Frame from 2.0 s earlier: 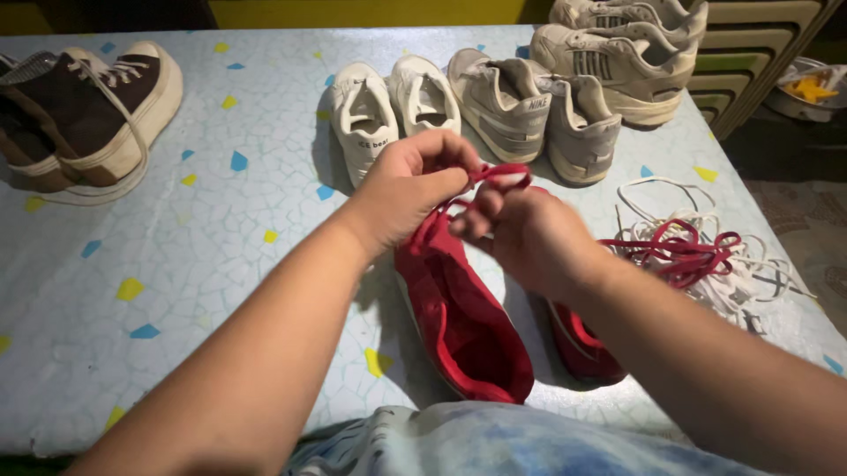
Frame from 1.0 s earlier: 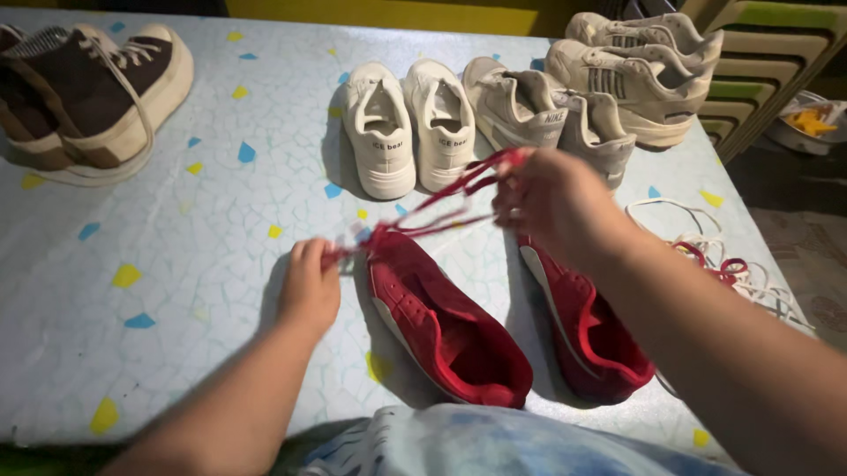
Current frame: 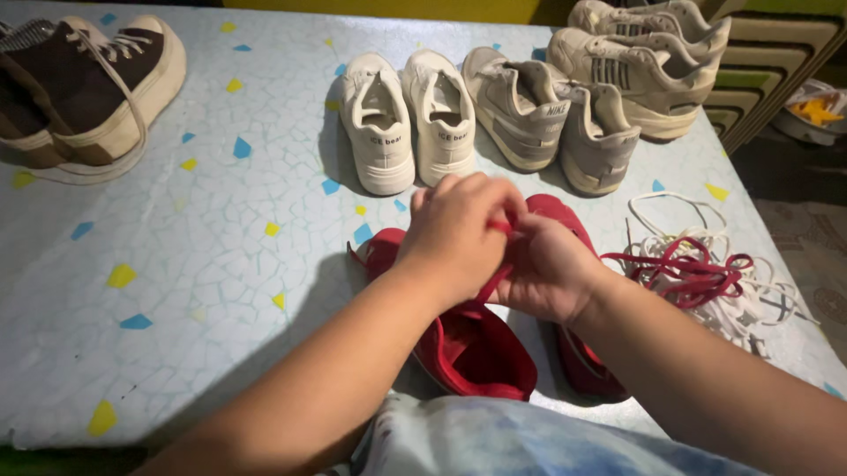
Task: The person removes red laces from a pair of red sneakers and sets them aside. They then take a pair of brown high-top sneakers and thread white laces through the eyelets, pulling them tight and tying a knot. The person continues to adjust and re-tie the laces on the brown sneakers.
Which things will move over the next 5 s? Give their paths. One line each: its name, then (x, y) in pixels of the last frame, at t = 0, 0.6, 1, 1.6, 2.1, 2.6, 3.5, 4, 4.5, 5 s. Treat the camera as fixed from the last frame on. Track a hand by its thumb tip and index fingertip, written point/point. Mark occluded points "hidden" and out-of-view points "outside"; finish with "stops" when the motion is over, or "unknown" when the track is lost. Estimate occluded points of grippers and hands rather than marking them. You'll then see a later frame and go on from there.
red sneaker: (457, 337) (457, 337) (457, 337) (457, 337) (443, 350) (433, 300) (433, 300) (433, 300) (408, 323) (211, 276)
red sneaker: (577, 297) (577, 297) (577, 297) (577, 297) (577, 297) (577, 297) (577, 297) (623, 299) (471, 293) (285, 264)
red shoelace: (500, 245) (488, 249) (480, 206) (478, 217) (444, 224) (533, 312) (759, 266) hidden hidden hidden
left hand: (481, 224)/(499, 205) (461, 221)/(511, 240) (453, 183)/(469, 201) (460, 153)/(454, 197) (426, 158)/(435, 202) (552, 275)/(559, 325) (758, 254)/(734, 248) (579, 306)/(590, 276) (414, 354)/(398, 281) (172, 264)/(195, 231)
right hand: (507, 208)/(466, 224) (501, 199)/(514, 226) (532, 200)/(507, 207) (490, 227)/(438, 238) (466, 234)/(447, 272) (565, 260)/(542, 269) (808, 241)/(795, 228) (639, 331)/(626, 282) (527, 313)/(493, 273) (300, 293)/(279, 242)

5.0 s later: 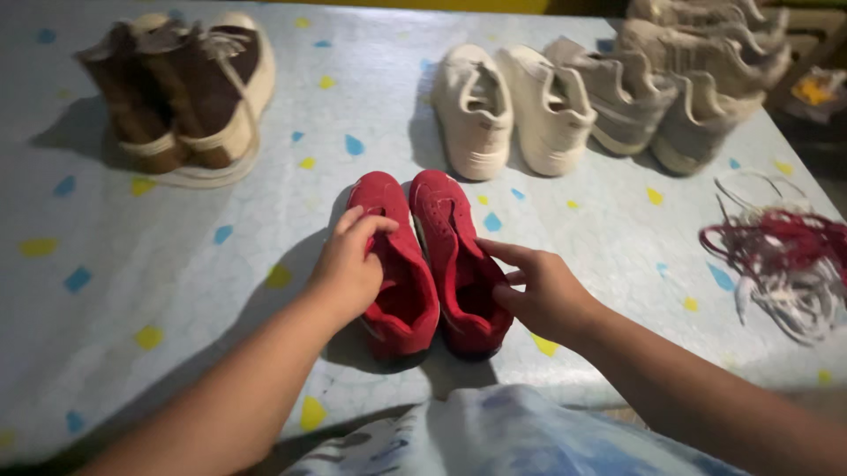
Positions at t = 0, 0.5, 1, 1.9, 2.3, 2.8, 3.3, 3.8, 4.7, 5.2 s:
red sneaker: (393, 268) (300, 201) (325, 153) (474, 183) stops
red sneaker: (457, 262) (370, 203) (380, 147) (535, 187) stops
brown high-top sneaker: (130, 99) (130, 99) (130, 99) (165, 26) (184, 101) (292, 254) (366, 376) outside outside (790, 381)
brown high-top sneaker: (212, 90) (212, 90) (212, 90) (275, 61) (293, 120) (388, 255) (464, 334) outside outside outside
left hand: (368, 255)/(391, 225) (289, 230)/(260, 191) (312, 168)/(290, 136) (230, 60)/(224, 58) (255, 142)/(245, 147) (375, 305)/(357, 309) (489, 412)/(464, 414) outside/(835, 411) outside (801, 341)/(795, 314)
right hand: (505, 294)/(478, 242) (348, 271)/(355, 225) (339, 188)/(325, 143) (246, 84)/(262, 64) (282, 152)/(292, 139) (402, 312)/(392, 296) (524, 406)/(505, 384) outside outside outside

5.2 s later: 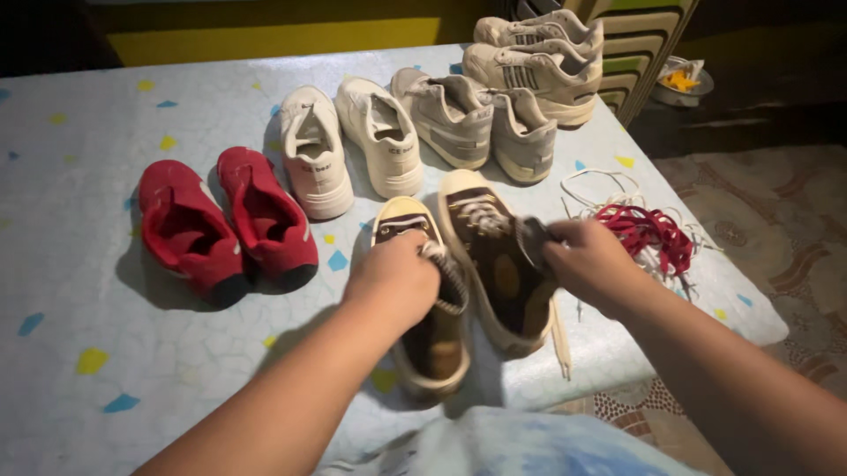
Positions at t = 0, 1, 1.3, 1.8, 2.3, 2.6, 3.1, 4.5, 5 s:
brown high-top sneaker: (423, 301) (457, 268) stops
brown high-top sneaker: (496, 262) (555, 275) (561, 274) (567, 280) (591, 282) stops
white shoelace: (483, 218) (513, 240) (514, 251) (505, 240) (527, 238) (507, 235) (513, 227) (497, 209) (516, 248)
left hand: (420, 265)/(428, 246) (519, 255)/(493, 221) (524, 269)/(495, 256) (530, 240)/(528, 255) (579, 197)/(562, 224) (569, 162)/(548, 192) (546, 155)/(536, 162) (499, 185)/(507, 205) (559, 263)/(527, 234)
right hand: (542, 247)/(530, 252) (545, 251)/(557, 262) (562, 268)/(565, 277) (560, 232)/(561, 245) (559, 223)/(540, 231) (549, 239)/(550, 239) (551, 219)/(542, 229) (573, 129)/(548, 141) (571, 234)/(568, 248)

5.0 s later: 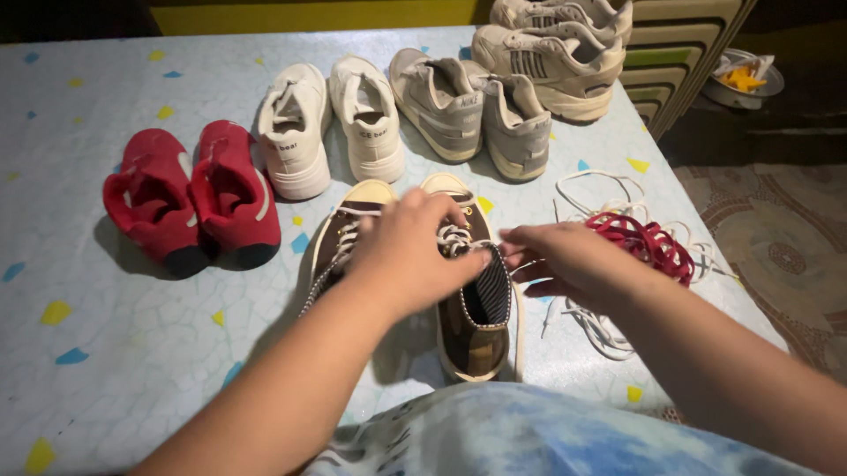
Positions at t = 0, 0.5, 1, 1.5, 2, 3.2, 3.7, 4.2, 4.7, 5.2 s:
brown high-top sneaker: (474, 291) (466, 275) (471, 279) (473, 299) (478, 293) (462, 288) (469, 276) (473, 288) (471, 297) (468, 285)
white shoelace: (466, 243) (479, 243) (494, 240) (520, 211) (519, 212) (528, 241) (532, 249) (452, 224) (457, 232) (463, 213)
left hand: (477, 263)/(451, 228) (460, 272)/(455, 232) (472, 283)/(472, 237) (523, 220)/(515, 222) (539, 231)/(511, 213) (495, 242)/(494, 234) (446, 214)/(440, 237) (456, 248)/(460, 255) (461, 183)/(466, 199) (457, 215)/(475, 223)
right hand: (508, 233)/(504, 249) (509, 220)/(501, 237) (519, 190)/(555, 214) (536, 221)/(496, 206) (543, 200)/(524, 201) (567, 196)/(551, 195) (564, 243)/(567, 265) (469, 257)/(471, 254) (460, 271)/(461, 254) (487, 172)/(470, 177)

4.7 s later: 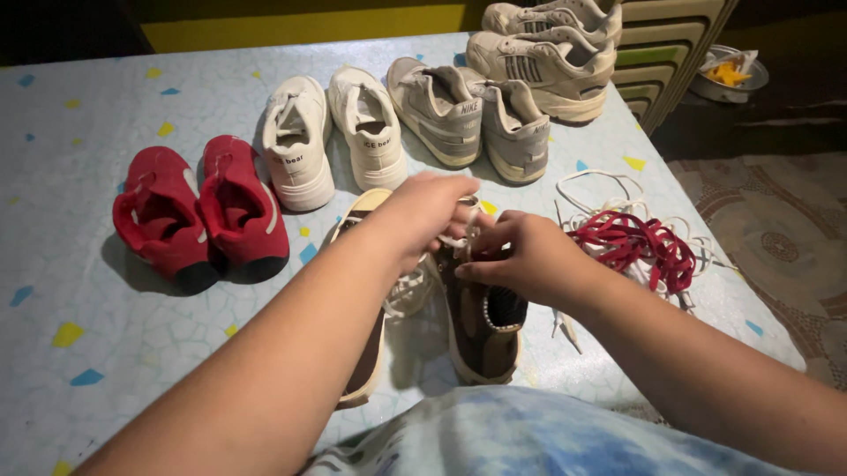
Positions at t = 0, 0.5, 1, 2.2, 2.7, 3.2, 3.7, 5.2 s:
brown high-top sneaker: (482, 301) (479, 289) (475, 294) (477, 285) (480, 295) (476, 298) (471, 290) (478, 287)
white shoelace: (463, 238) (470, 219) (459, 206) (463, 213) (471, 240) (465, 232) (457, 242) (479, 252)
left hand: (466, 190)/(471, 205) (465, 222)/(482, 229) (443, 152)/(458, 157) (444, 197)/(450, 209) (510, 237)/(479, 234) (497, 282)/(457, 252) (476, 283)/(434, 262) (488, 298)/(453, 269)
right hand: (470, 276)/(469, 259) (493, 179)/(475, 184) (460, 247)/(459, 246) (483, 174)/(476, 182) (517, 244)/(513, 266) (498, 262)/(484, 272) (473, 262)/(463, 266) (500, 247)/(492, 255)

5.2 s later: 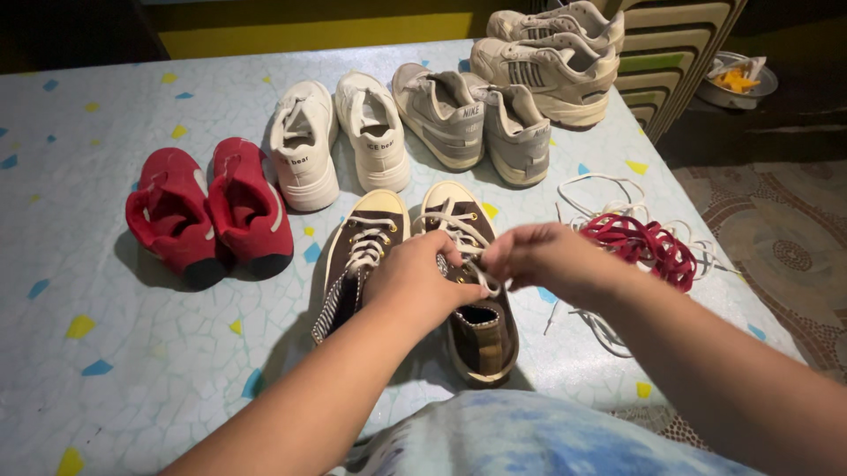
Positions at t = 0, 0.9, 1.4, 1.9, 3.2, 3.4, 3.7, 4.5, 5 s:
white shoelace: (474, 254) (493, 244) (519, 198) (508, 225) (525, 212) (527, 215) (507, 264) (512, 258) (461, 234)
left hand: (482, 299)/(448, 270) (501, 238)/(484, 232) (518, 234)/(500, 234) (526, 190)/(525, 193) (535, 210)/(523, 206) (538, 226)/(516, 221) (495, 264)/(485, 249) (457, 248)/(441, 256) (458, 273)/(437, 259)
right hand: (494, 249)/(487, 256) (502, 234)/(478, 237) (552, 165)/(533, 168) (517, 247)/(505, 245) (503, 262)/(490, 258) (508, 255)/(498, 254) (531, 236)/(516, 237) (539, 252)/(555, 253) (472, 271)/(484, 257)

